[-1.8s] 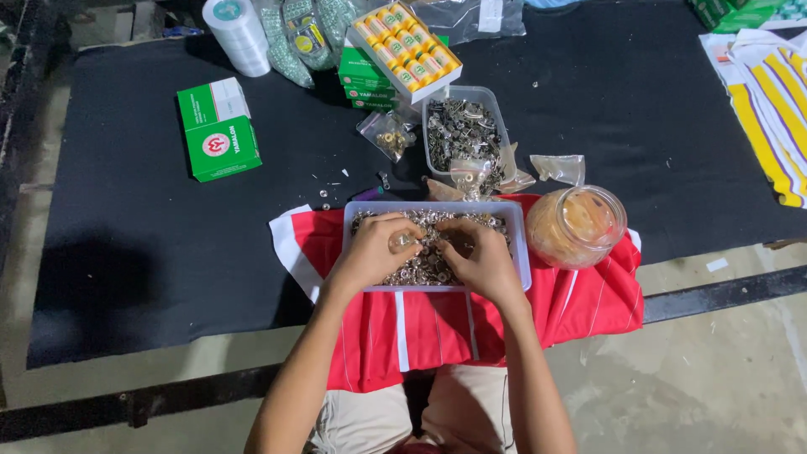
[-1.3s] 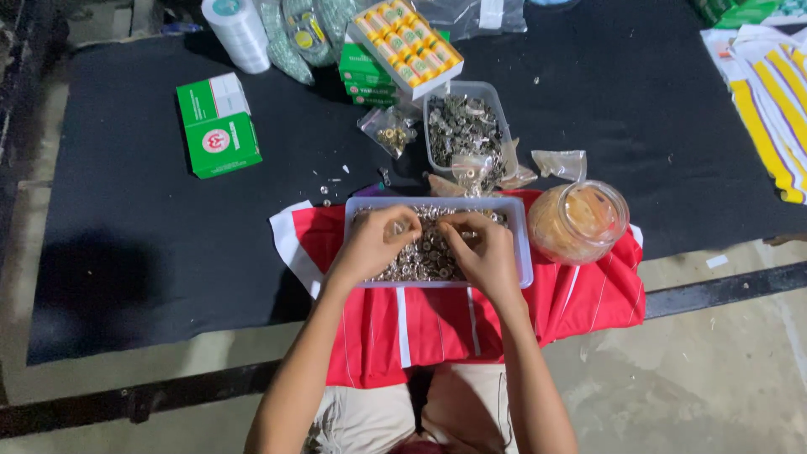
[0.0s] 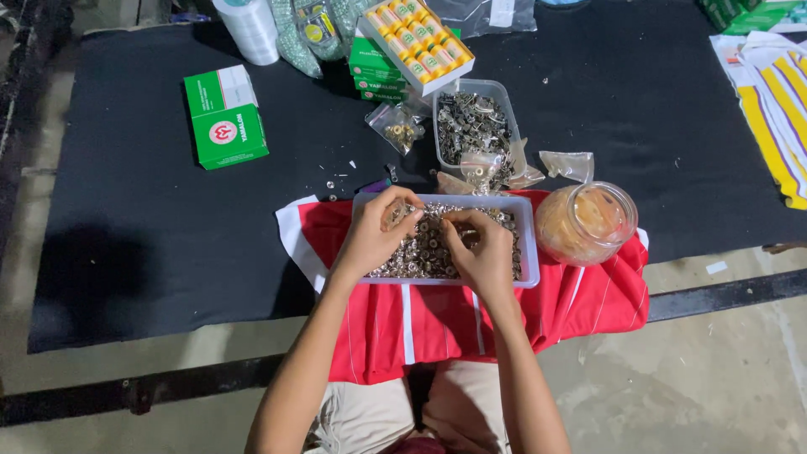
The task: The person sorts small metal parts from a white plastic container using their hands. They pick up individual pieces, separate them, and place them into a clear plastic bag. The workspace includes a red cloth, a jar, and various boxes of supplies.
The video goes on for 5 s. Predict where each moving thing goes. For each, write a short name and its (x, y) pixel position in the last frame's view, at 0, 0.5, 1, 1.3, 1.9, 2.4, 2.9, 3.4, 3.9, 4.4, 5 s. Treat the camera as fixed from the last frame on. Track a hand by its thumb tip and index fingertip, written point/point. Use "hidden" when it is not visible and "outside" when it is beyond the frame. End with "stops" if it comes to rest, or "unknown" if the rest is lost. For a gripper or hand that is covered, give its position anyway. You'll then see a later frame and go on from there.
small clear plastic bag: (400, 216) (410, 229) (416, 247) (409, 239) (409, 229) (411, 232) (404, 225) (412, 237) (404, 227) stops
left hand: (420, 216)/(421, 201) (420, 240)/(424, 228) (433, 262)/(435, 244) (431, 241)/(438, 233) (431, 238)/(438, 230) (442, 245)/(446, 215) (431, 230)/(434, 219) (424, 241)/(430, 232) (419, 224)/(428, 218) (429, 241)/(438, 220) (404, 242)/(437, 207)
right hand: (445, 224)/(443, 217) (482, 226)/(472, 218) (445, 258)/(444, 251) (443, 236)/(443, 228) (441, 233)/(440, 225) (449, 235)/(447, 226) (462, 228)/(461, 216) (443, 240)/(437, 227) (432, 250)/(437, 227) (440, 236)/(440, 232) (419, 247)/(407, 217)

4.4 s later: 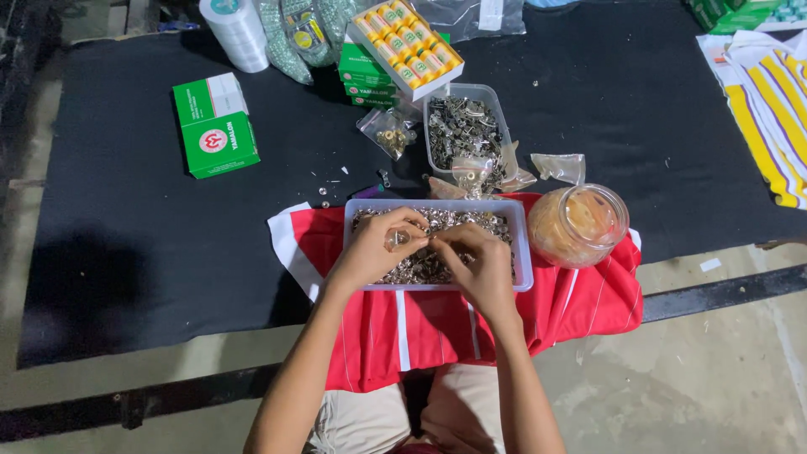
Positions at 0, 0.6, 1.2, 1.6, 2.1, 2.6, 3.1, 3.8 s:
small clear plastic bag: (397, 238) (397, 239) (402, 217) (401, 220) (401, 225) (400, 223) (388, 209) (379, 203)
left hand: (421, 248)/(430, 227) (397, 249)/(428, 214) (410, 234)/(405, 218) (410, 228)/(402, 223) (415, 229)/(408, 223) (419, 230)/(415, 219) (399, 212)/(398, 209) (389, 204)/(389, 201)
right hand: (432, 243)/(432, 239) (411, 255)/(398, 224) (440, 242)/(459, 224) (416, 259)/(439, 222) (432, 248)/(435, 220) (439, 244)/(435, 222) (420, 253)/(429, 219) (424, 250)/(425, 224)

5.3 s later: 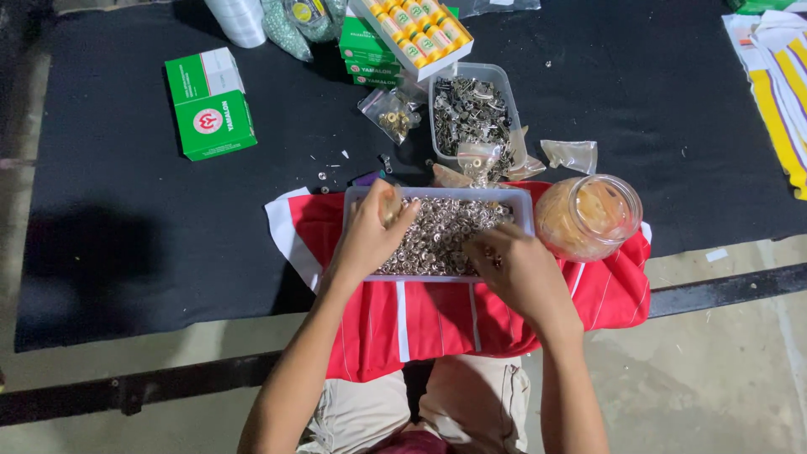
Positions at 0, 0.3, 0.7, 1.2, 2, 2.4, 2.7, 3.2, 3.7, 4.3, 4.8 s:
small clear plastic bag: (392, 207) (398, 208) (396, 206) (394, 208) (401, 215) (401, 216) (405, 223) (406, 223) stops
small silver metal part: hidden hidden hidden hidden hidden hidden hidden (460, 230) (447, 222) (435, 228) (435, 226)
left hand: (419, 209)/(399, 204) (418, 207)/(402, 211) (415, 206)/(401, 211) (410, 201)/(399, 209) (414, 212)/(425, 206) (418, 211)/(427, 201) (426, 240)/(429, 211) (419, 230)/(428, 217) (429, 230)/(444, 217) (429, 234)/(437, 221) (426, 237)/(433, 223)
right hand: (471, 261)/(472, 248) (444, 248)/(439, 238) (466, 276)/(462, 268) (419, 254)/(422, 240) (455, 230)/(446, 212) (459, 240)/(448, 209) (453, 243)/(449, 209) (458, 237)/(461, 210) (449, 233)/(452, 220) (439, 237)/(437, 224) (443, 232)/(445, 221)

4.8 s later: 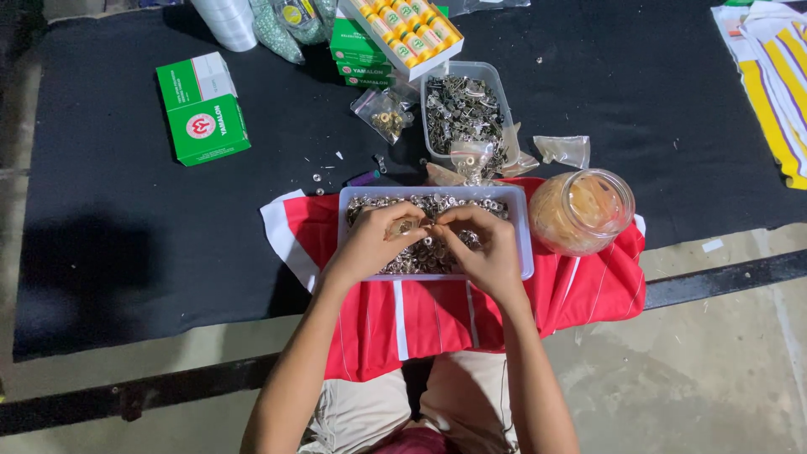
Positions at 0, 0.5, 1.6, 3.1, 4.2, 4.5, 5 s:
left hand: (420, 236)/(426, 222) (421, 230)/(428, 228) (414, 241)/(428, 200) (419, 228)/(430, 217) stops
right hand: (437, 230)/(438, 219) (430, 233)/(434, 230) (404, 242)/(410, 233) (437, 238)/(428, 225) (433, 238)/(433, 224) (431, 239)/(433, 228) (434, 232)/(434, 232)

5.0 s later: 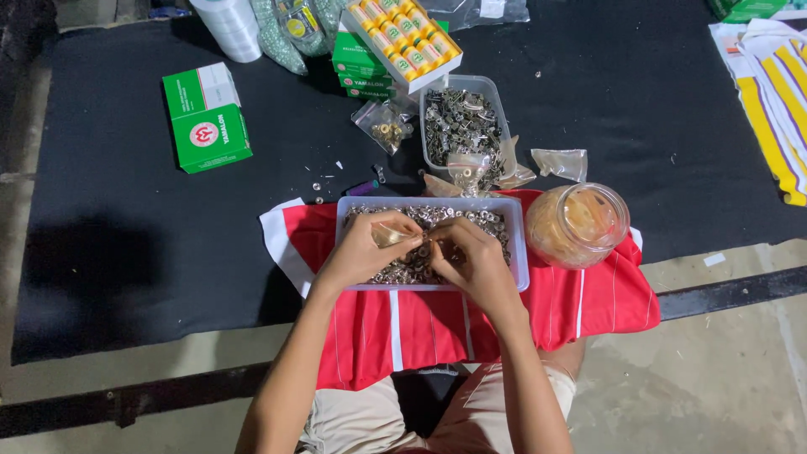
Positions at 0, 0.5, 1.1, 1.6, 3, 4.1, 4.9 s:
small clear plastic bag: (388, 235) (403, 242) (391, 224) (391, 227) (400, 247) (405, 234) (397, 211)
left hand: (416, 246)/(422, 233) (409, 247)/(422, 231) (410, 219)/(406, 222) (412, 230)/(412, 229) (426, 249)/(435, 237) (414, 255)/(422, 222) (411, 228)/(407, 215)
right hand: (429, 244)/(430, 243) (428, 239)/(430, 237) (427, 252)/(431, 226) (431, 272)/(435, 237) (439, 253)/(443, 234) (421, 241)/(427, 237) (419, 238)/(428, 216)

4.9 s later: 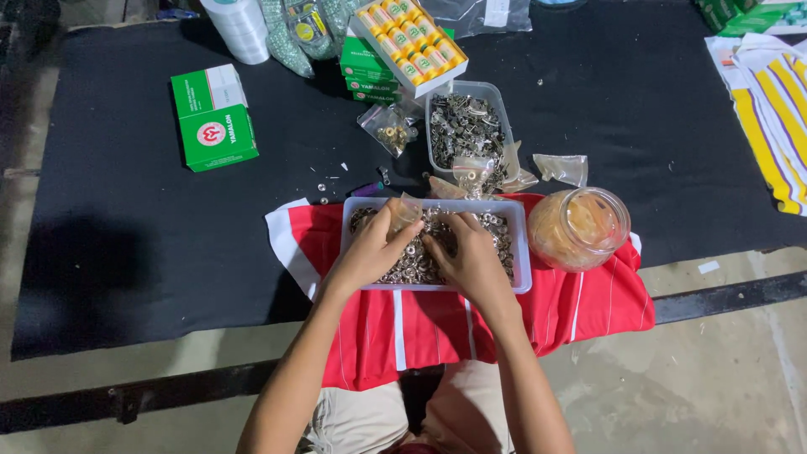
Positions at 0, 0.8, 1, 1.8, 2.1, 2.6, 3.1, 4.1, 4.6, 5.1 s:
small clear plastic bag: (403, 213) (405, 230) (402, 232) (405, 233) (401, 234) (402, 233) (398, 234) (405, 224) (405, 227) (400, 230)
left hand: (417, 230)/(413, 217) (421, 239)/(427, 217) (417, 238)/(426, 216) (420, 244)/(427, 223) (423, 242)/(428, 224) (423, 242)/(426, 223) (418, 251)/(424, 230) (418, 231)/(418, 223) (417, 241)/(423, 224) (415, 241)/(420, 224)
right hand: (424, 240)/(433, 219) (431, 243)/(430, 231) (430, 246)/(428, 229) (436, 237)/(428, 226) (430, 245)/(425, 231) (430, 245)/(424, 232) (433, 239)/(428, 238) (427, 253)/(429, 225) (430, 248)/(426, 228) (433, 274)/(433, 249)

